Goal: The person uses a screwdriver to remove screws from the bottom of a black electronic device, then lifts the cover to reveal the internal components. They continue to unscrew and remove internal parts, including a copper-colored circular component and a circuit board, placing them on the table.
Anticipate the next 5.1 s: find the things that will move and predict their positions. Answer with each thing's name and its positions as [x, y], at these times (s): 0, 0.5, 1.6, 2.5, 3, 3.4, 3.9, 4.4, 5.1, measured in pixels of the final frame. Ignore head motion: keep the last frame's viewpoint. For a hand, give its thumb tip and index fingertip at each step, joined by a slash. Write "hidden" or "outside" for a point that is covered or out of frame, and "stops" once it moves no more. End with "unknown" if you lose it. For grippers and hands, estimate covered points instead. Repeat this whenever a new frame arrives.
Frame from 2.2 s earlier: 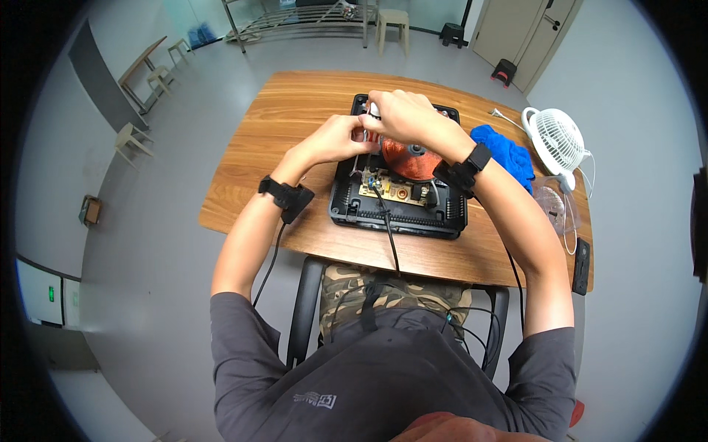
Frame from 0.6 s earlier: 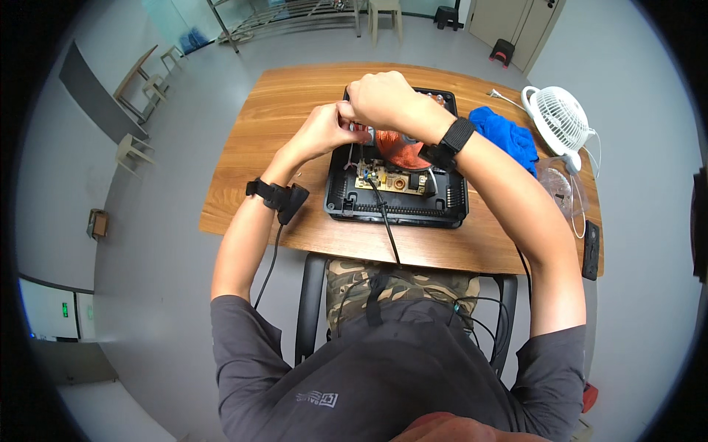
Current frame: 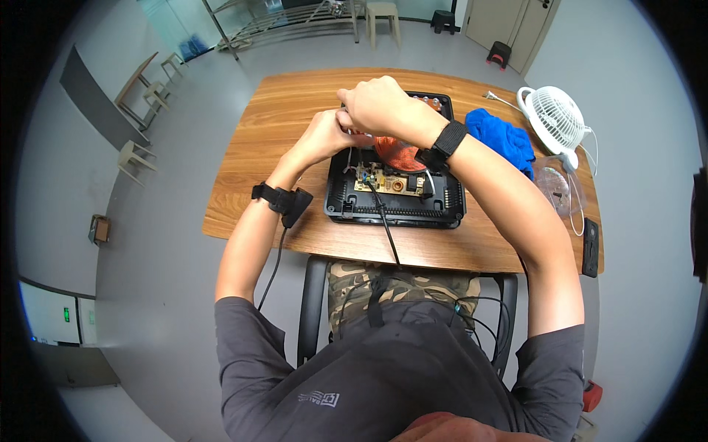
red and white screwdriver: [348, 125] [355, 127] [347, 114] [344, 112] [346, 113] [342, 111] [344, 115] [343, 104] [311, 109]
left hand: [366, 142]/[359, 135] [369, 141]/[361, 133] [367, 143]/[359, 132] [358, 143]/[349, 136] [358, 146]/[350, 137] [357, 142]/[348, 132] [360, 145]/[348, 135] [344, 149]/[339, 137] [315, 152]/[311, 148]
right hand: [346, 115]/[357, 107] [346, 112]/[366, 107] [342, 119]/[363, 113] [340, 120]/[355, 99] [343, 121]/[356, 102] [340, 123]/[353, 99] [336, 119]/[358, 107] [326, 104]/[350, 91] [290, 98]/[316, 87]

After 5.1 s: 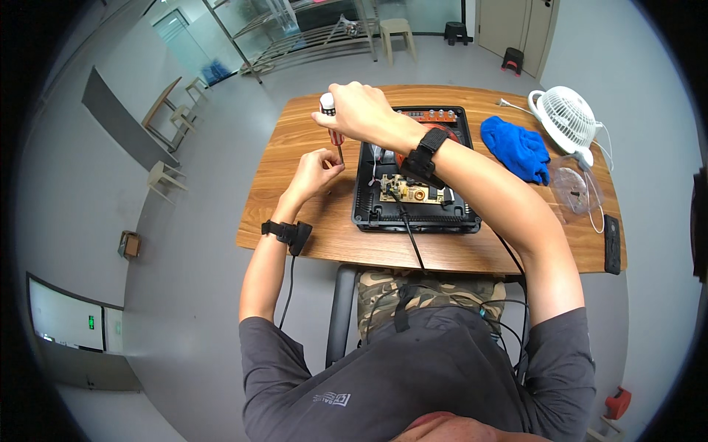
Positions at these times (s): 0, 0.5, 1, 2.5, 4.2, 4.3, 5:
red and white screwdriver: [334, 127] [336, 129] [355, 123] [367, 156] stops
small metal screw: [342, 165] [332, 173] [308, 178] hidden hidden hidden hidden
left hand: [341, 167]/[338, 164] [328, 173]/[327, 171] [303, 174]/[301, 173] [371, 182]/[374, 176] [382, 184]/[374, 170] stops
right hand: [314, 118]/[337, 107] [317, 119]/[339, 109] [337, 110]/[361, 103] [356, 161]/[369, 146] [350, 159]/[374, 141] [350, 159]/[373, 141] [356, 159]/[373, 140]

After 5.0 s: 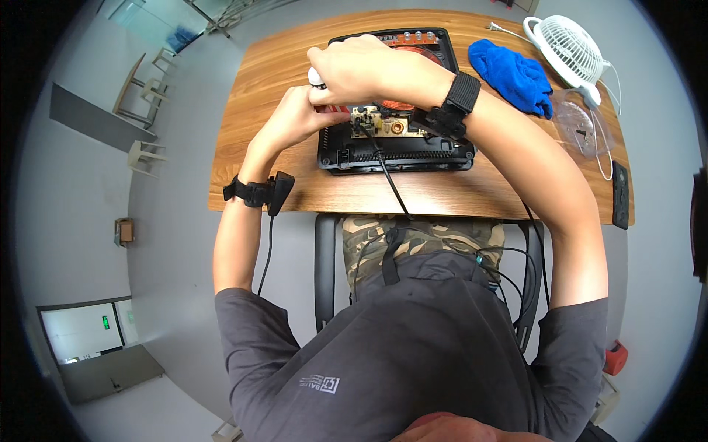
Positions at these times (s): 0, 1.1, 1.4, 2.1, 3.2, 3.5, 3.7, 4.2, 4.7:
red and white screwdriver: [321, 91] [314, 92] [314, 91] [316, 90] [303, 87] [309, 97] [307, 88] stops
right hand: [312, 95]/[332, 70] [306, 98]/[314, 81] [313, 90]/[324, 74] [317, 97]/[321, 76] [306, 98]/[326, 84] [311, 104]/[314, 84] [314, 97]/[321, 77] [309, 99]/[326, 86] [308, 100]/[316, 76]

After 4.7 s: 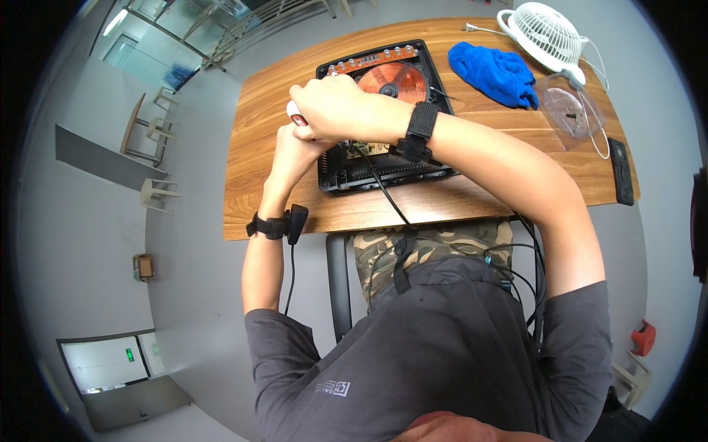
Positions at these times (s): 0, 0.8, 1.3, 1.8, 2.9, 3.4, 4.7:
red and white screwdriver: [299, 118] [293, 99] [296, 93] [296, 77] [349, 14] [465, 89] [461, 100]
small metal screw: hidden hidden [334, 142] [308, 127] [285, 149] hidden hidden
left hand: [335, 136]/[323, 130] [334, 158]/[330, 150] [331, 144]/[326, 144] [307, 128]/[305, 130] [283, 147]/[280, 145] [289, 148]/[289, 147] [327, 128]/[325, 126]
right hand: [302, 127]/[308, 104] [291, 112]/[302, 87] [288, 97]/[301, 74] [291, 65]/[315, 52] outside/[365, 6] [445, 66]/[464, 65] [454, 92]/[480, 92]

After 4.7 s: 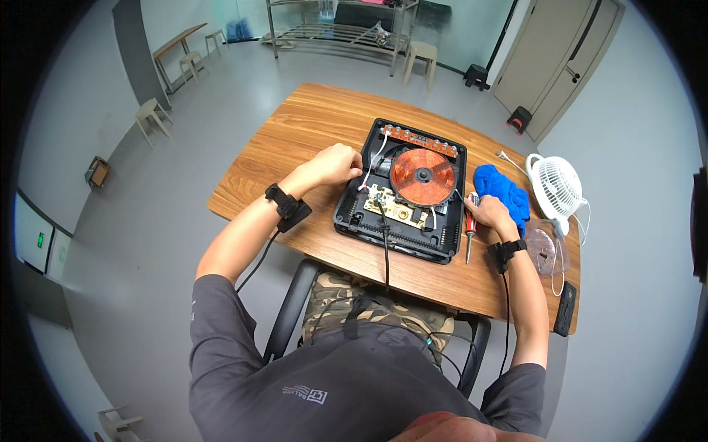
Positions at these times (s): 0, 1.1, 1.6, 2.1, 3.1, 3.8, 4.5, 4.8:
left hand: [357, 172]/[356, 169] [369, 191]/[363, 189] [368, 192]/[364, 188] [367, 191]/[365, 188] [362, 198]/[363, 191] [368, 195]/[366, 193] [364, 190]/[362, 186] [362, 189]/[366, 181]
right hand: [464, 198]/[481, 208] [394, 218]/[380, 194] [398, 217]/[383, 196] [395, 217]/[382, 197] stops

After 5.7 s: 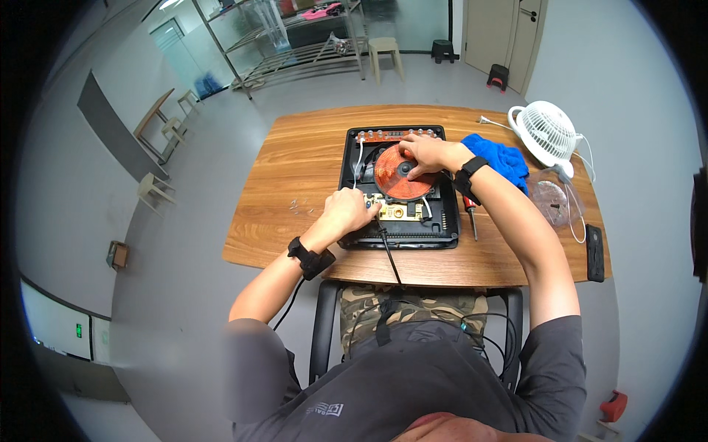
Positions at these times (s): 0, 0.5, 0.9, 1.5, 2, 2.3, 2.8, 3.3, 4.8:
round copper coil: [405, 170] [405, 175] [406, 170] [383, 150] [299, 152] [282, 175] [276, 195] [280, 205] [270, 204]
yellow circuit board with power cord: [398, 210] [403, 213] [398, 211] [372, 209] [285, 206] [275, 224] [279, 234] [285, 239] hidden
left hand: [380, 205]/[356, 210] [374, 204]/[363, 207] [371, 201]/[363, 206] [335, 195]/[327, 206] [252, 202]/[252, 214] [246, 224]/[247, 234] [252, 234]/[252, 243] [259, 237]/[257, 247] [353, 164]/[347, 161]
right hand: [411, 181]/[401, 148] [403, 158]/[412, 142] [404, 135]/[412, 141] [387, 110]/[389, 121] [311, 116]/[314, 128] [292, 143]/[293, 153] [281, 166]/[284, 176] [287, 179]/[290, 188] [474, 170]/[489, 173]

